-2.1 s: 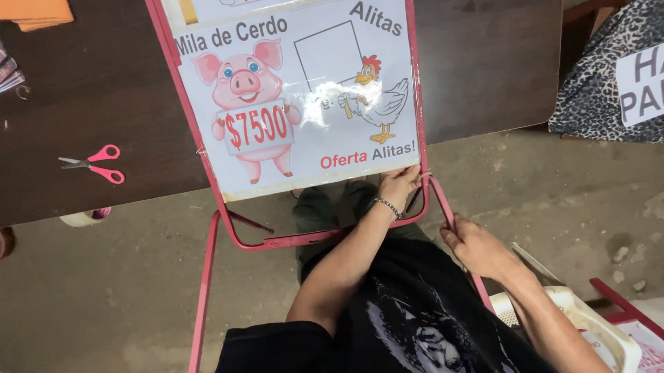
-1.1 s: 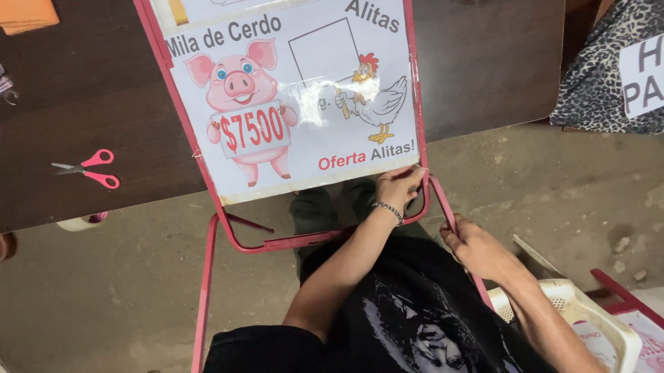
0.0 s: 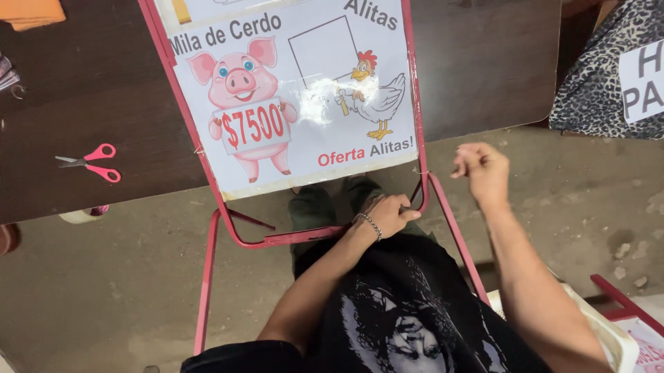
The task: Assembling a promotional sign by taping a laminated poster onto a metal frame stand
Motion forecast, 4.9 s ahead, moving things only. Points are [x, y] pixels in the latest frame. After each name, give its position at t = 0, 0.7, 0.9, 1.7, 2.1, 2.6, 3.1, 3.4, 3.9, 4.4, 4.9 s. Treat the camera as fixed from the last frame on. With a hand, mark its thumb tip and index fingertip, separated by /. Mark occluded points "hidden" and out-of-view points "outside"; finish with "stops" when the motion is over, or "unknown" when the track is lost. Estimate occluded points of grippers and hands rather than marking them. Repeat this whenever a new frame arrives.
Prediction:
left hand: [419, 214]/[410, 208] [418, 216]/[409, 205] [416, 213]/[405, 201] [405, 178]/[395, 170] [418, 164]/[408, 162] [421, 159]/[408, 158] [423, 156]/[406, 157] [419, 153]/[403, 152] [424, 153]/[414, 153] [426, 158]/[412, 151] [423, 156]/[410, 149]
right hand: [460, 150]/[456, 149] [429, 179]/[424, 179] [447, 177]/[433, 183] [465, 194]/[457, 195] [433, 236]/[431, 232] [434, 237]/[436, 243] [437, 237]/[440, 247] [446, 215]/[450, 224] [420, 149]/[436, 154] [425, 150]/[434, 153] [418, 151]/[434, 157]

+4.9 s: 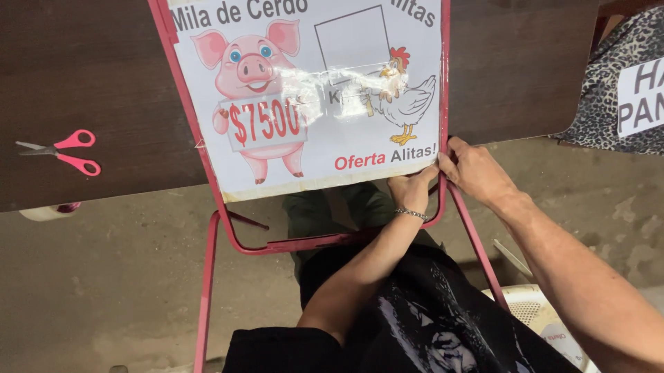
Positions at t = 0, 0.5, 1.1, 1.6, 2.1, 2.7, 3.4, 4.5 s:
left hand: [441, 162]/[426, 153] [445, 172]/[424, 155] [398, 206]/[391, 193] [349, 228]/[342, 214] [316, 235]/[309, 222] [301, 244]/[292, 229] [248, 264]/[238, 248] [219, 263]/[225, 267]
right hand: [436, 157]/[451, 164] [448, 155]/[456, 174] [435, 169]/[450, 160] [435, 146]/[450, 158] [438, 161]/[449, 161] [437, 151]/[449, 162] [436, 157]/[450, 165] [458, 200]/[466, 233]

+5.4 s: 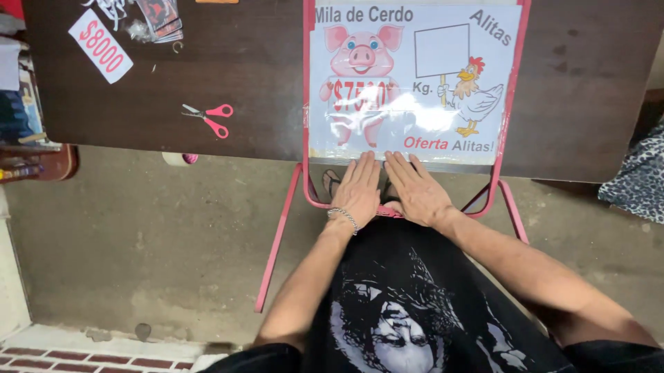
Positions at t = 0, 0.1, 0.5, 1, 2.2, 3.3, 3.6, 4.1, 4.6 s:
left hand: [379, 194]/[378, 162] [379, 191]/[378, 161] [386, 181]/[375, 155] [366, 168]/[346, 153] [348, 168]/[329, 153] [349, 162]/[328, 155] [341, 160]/[327, 157] [307, 143]/[305, 140] [473, 164]/[448, 150]
right hand: [386, 210]/[387, 165] [385, 210]/[386, 164] [382, 211]/[385, 162] [382, 216]/[385, 162] [391, 215]/[389, 163] [475, 201]/[471, 169] [486, 182]/[480, 167] [517, 148]/[513, 155] [482, 168]/[503, 168]

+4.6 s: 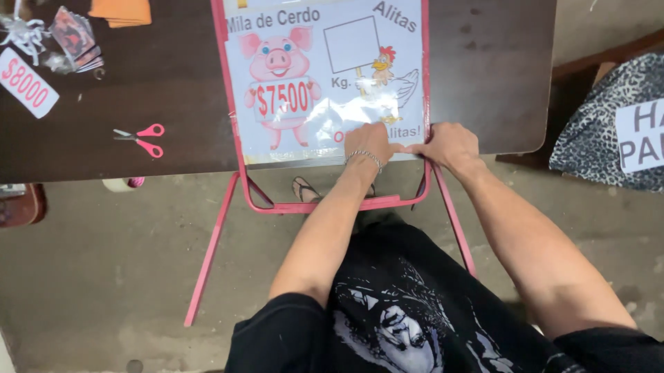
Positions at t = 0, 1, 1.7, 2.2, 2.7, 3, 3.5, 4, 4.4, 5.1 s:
left hand: [402, 148]/[380, 139] [398, 148]/[381, 138] [381, 145]/[365, 140] [387, 143]/[368, 140] [396, 141]/[369, 139] [400, 143]/[380, 142] [354, 149]/[331, 143] [348, 141]/[334, 140] [332, 152]/[309, 148] [321, 151]/[300, 145]
right hand: [409, 150]/[431, 148] [413, 137]/[434, 140] [397, 142]/[431, 138] [410, 131]/[433, 133] [407, 138]/[433, 141] [396, 146]/[432, 143] [401, 140]/[431, 140] [351, 151]/[376, 140] [354, 138]/[377, 139] [333, 144]/[362, 141]

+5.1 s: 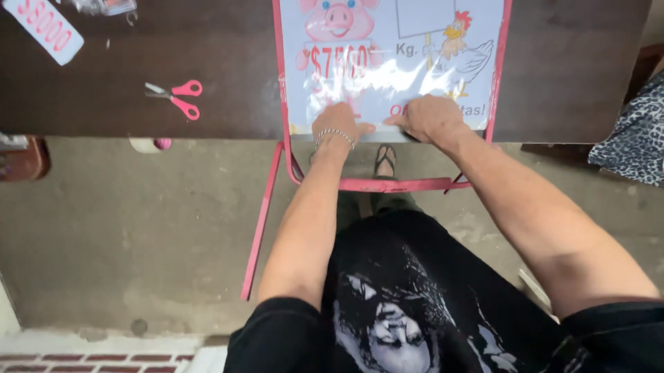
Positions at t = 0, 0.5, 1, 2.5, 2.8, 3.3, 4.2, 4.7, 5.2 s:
left hand: [376, 125]/[351, 117] [362, 124]/[334, 115] [358, 119]/[326, 111] [320, 129]/[307, 117] [323, 122]/[311, 112] [306, 123]/[299, 115] [292, 116]/[294, 119] [294, 118]/[293, 117] [272, 162]/[264, 181]
right hand: [389, 118]/[419, 117] [375, 116]/[399, 116] [359, 120]/[378, 119] [331, 127]/[365, 127] [332, 127]/[364, 128] [335, 124]/[362, 128] [336, 125]/[362, 123] [368, 131]/[389, 126] [498, 153]/[523, 173]

